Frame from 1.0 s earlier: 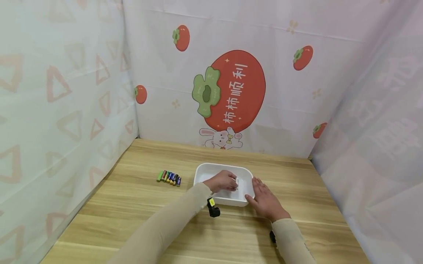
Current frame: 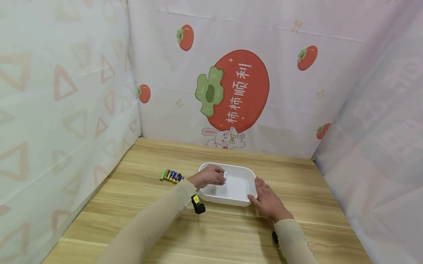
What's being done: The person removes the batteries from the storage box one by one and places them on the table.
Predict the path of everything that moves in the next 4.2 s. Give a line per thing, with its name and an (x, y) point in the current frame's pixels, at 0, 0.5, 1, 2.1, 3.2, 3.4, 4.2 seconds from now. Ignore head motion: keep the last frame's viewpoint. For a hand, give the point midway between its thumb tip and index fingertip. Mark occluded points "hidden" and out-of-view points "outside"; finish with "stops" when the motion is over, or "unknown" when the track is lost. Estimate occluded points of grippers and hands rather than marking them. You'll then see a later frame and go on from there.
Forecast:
small white battery: (225, 175) (213, 172) (201, 169) (180, 170) (161, 170) stops
left hand: (226, 178) (215, 174) (202, 172) (179, 171) (160, 170) (159, 170) (158, 174)

